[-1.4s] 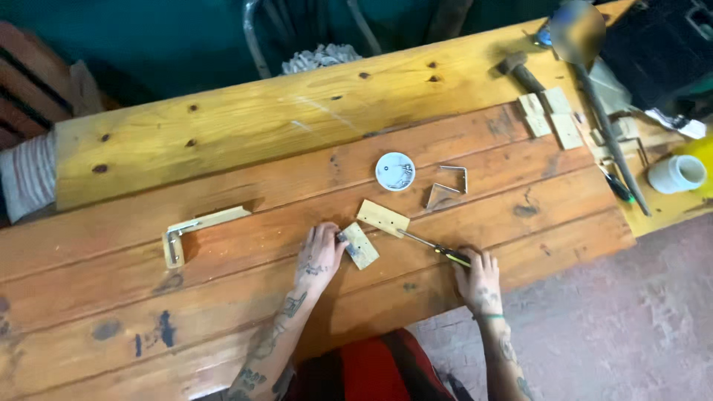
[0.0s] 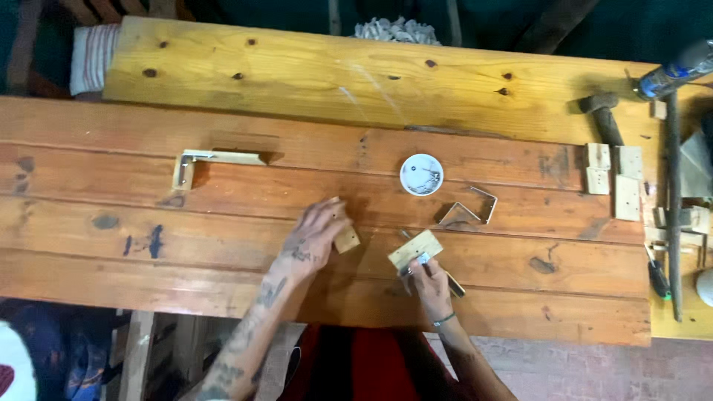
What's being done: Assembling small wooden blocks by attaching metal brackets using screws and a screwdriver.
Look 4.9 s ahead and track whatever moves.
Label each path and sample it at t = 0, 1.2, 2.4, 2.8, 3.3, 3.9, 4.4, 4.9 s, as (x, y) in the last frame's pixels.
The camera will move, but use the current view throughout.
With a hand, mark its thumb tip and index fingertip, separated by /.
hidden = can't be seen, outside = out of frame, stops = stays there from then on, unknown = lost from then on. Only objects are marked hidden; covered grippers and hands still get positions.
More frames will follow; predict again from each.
wooden block with metal bracket: (414, 252) (349, 207) (401, 193) (384, 190) (361, 199) (356, 198) stops
flat wooden block with holes: (343, 231) (353, 242) (331, 207) (319, 218) (332, 244) (353, 229) stops
left hand: (328, 238)/(343, 226) (345, 266)/(341, 256) (328, 235)/(320, 217) (307, 220)/(307, 213) (318, 275)/(323, 254) (353, 252)/(346, 229) (351, 244)/(346, 227) (351, 239)/(353, 219)
right hand: (413, 264)/(414, 269) (355, 209)/(355, 206) (398, 201)/(402, 193) (382, 200)/(387, 190) (360, 205)/(360, 196) (366, 202)/(367, 197) (368, 198)/(371, 198) (368, 197)/(372, 199)

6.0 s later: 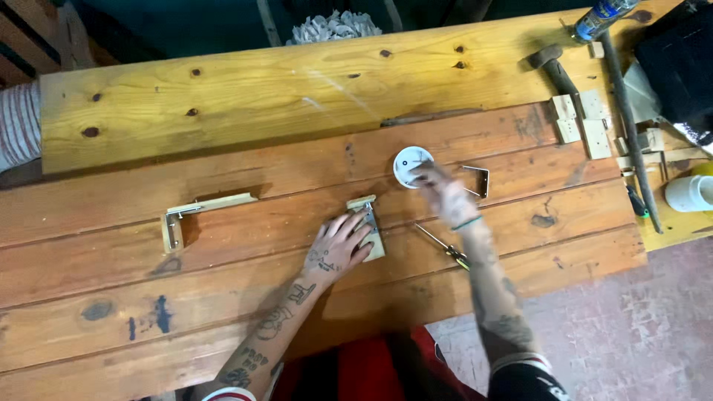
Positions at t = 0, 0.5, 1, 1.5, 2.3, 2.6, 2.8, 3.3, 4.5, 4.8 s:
left hand: (370, 246)/(369, 227) (372, 248)/(370, 230) (371, 245)/(370, 229) (369, 246)/(368, 230) (369, 245)/(370, 229) (369, 246)/(369, 231) (371, 244)/(369, 230) (368, 242)/(368, 229) (368, 227)/(367, 221) (371, 222)/(369, 220)
right hand: (421, 188)/(416, 176) (419, 173)/(418, 169) (381, 227)/(382, 219) (376, 233)/(377, 230) (387, 244)/(385, 242) (418, 184)/(415, 183) (417, 182)/(413, 177) (411, 183)/(407, 174) (383, 229)/(375, 226) (374, 221)/(381, 188)

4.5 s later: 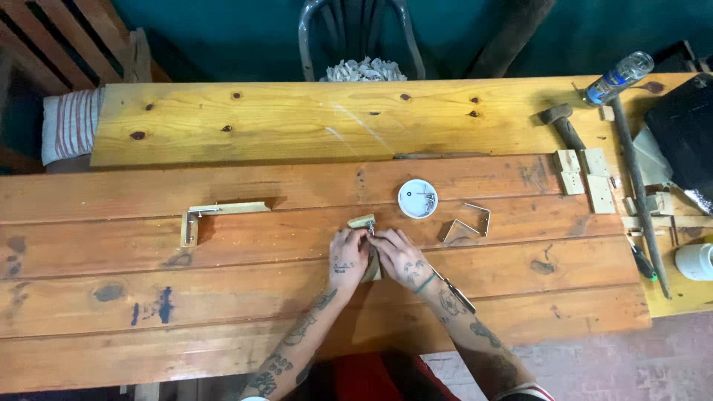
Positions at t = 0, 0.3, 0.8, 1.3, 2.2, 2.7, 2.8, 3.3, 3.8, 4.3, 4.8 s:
black and yellow screwdriver: (455, 292) hidden hidden hidden (447, 283) (418, 243) (400, 230) (376, 232) (364, 232) stops
right hand: (380, 250)/(373, 246) (373, 241)/(383, 211) (370, 234)/(379, 229) (369, 235)/(374, 228) (462, 315)/(459, 290) (424, 246)/(427, 228) (408, 236)/(413, 213) (384, 236)/(379, 215) (382, 231)/(370, 221) (378, 236)/(369, 229) (367, 237)/(369, 225)

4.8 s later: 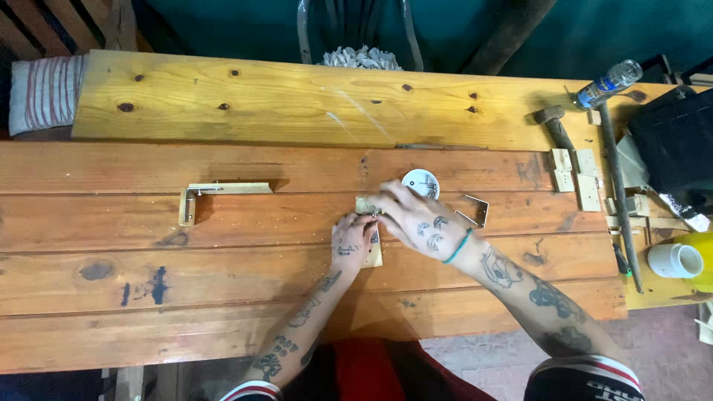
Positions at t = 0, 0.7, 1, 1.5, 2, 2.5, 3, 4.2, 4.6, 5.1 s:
black and yellow screwdriver: (379, 212) (378, 215) (377, 216) (381, 218) (386, 219) (411, 229) (400, 234) (403, 234) (399, 241) (463, 266)
left hand: (377, 229)/(375, 225) (374, 231)/(371, 230) (373, 231)/(373, 228) (370, 241)/(368, 232) (374, 235)/(372, 228) (375, 238)/(377, 236) (379, 244)/(380, 239) (378, 243)/(381, 238) (379, 244)/(382, 240) (379, 244)/(381, 233)
right hand: (382, 219)/(383, 208) (390, 234)/(377, 228) (377, 225)/(387, 217) (375, 233)/(370, 237) (382, 226)/(388, 213) (415, 235)/(415, 220) (406, 240)/(401, 229) (391, 246)/(414, 234) (398, 247)/(404, 238) (491, 266)/(477, 267)

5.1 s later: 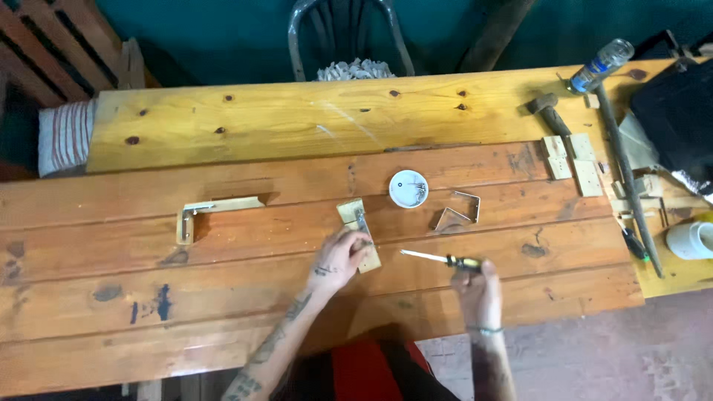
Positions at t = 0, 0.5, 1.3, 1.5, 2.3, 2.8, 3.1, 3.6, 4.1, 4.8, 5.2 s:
wooden block with metal bracket: (352, 212) (352, 212) (369, 228) (374, 229) (372, 233) (376, 231) (377, 233) (377, 232) (376, 231) (373, 236) (372, 235)
flat wooden block with holes: (367, 253) (367, 253) (354, 264) (359, 264) (368, 267) stops
black and yellow screwdriver: (451, 261) (453, 276) (413, 263) (395, 242) (448, 265) (381, 253) (374, 250) (373, 247) (370, 247) (349, 244) (356, 240)
left hand: (368, 245)/(369, 234) (366, 195)/(360, 201) (350, 253)/(345, 252) (353, 259)/(349, 253) (359, 259)/(358, 256) stops
right hand: (478, 258)/(466, 261) (452, 292)/(451, 291) (406, 279)/(405, 269) (390, 260)/(387, 248) (464, 288)/(466, 265) (389, 263)/(390, 249) (383, 260)/(382, 242) (383, 256)/(385, 240) (381, 255)/(381, 240) (358, 246)/(361, 241) (356, 250)/(360, 229)

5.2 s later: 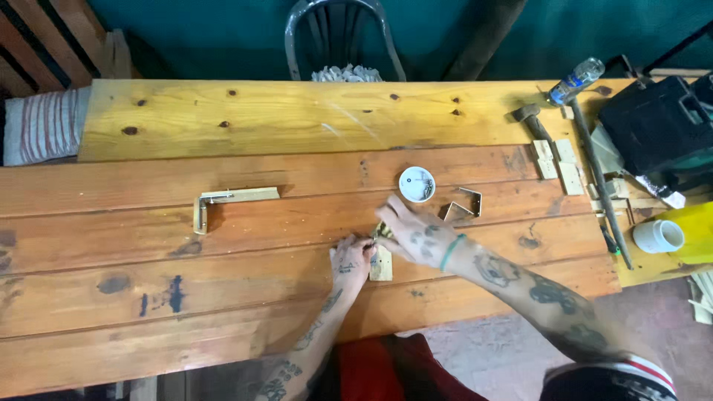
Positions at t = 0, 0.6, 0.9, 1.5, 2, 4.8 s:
left hand: (374, 250)/(373, 248) (373, 251)/(372, 249) (374, 252)/(373, 249) (373, 252)/(371, 248) (374, 253)/(373, 249) (393, 234)/(394, 225)
right hand: (383, 240)/(386, 220) (375, 239)/(389, 223) (403, 243)/(389, 232) (397, 239)/(393, 216) (389, 232)/(402, 217) (382, 228)/(393, 221)

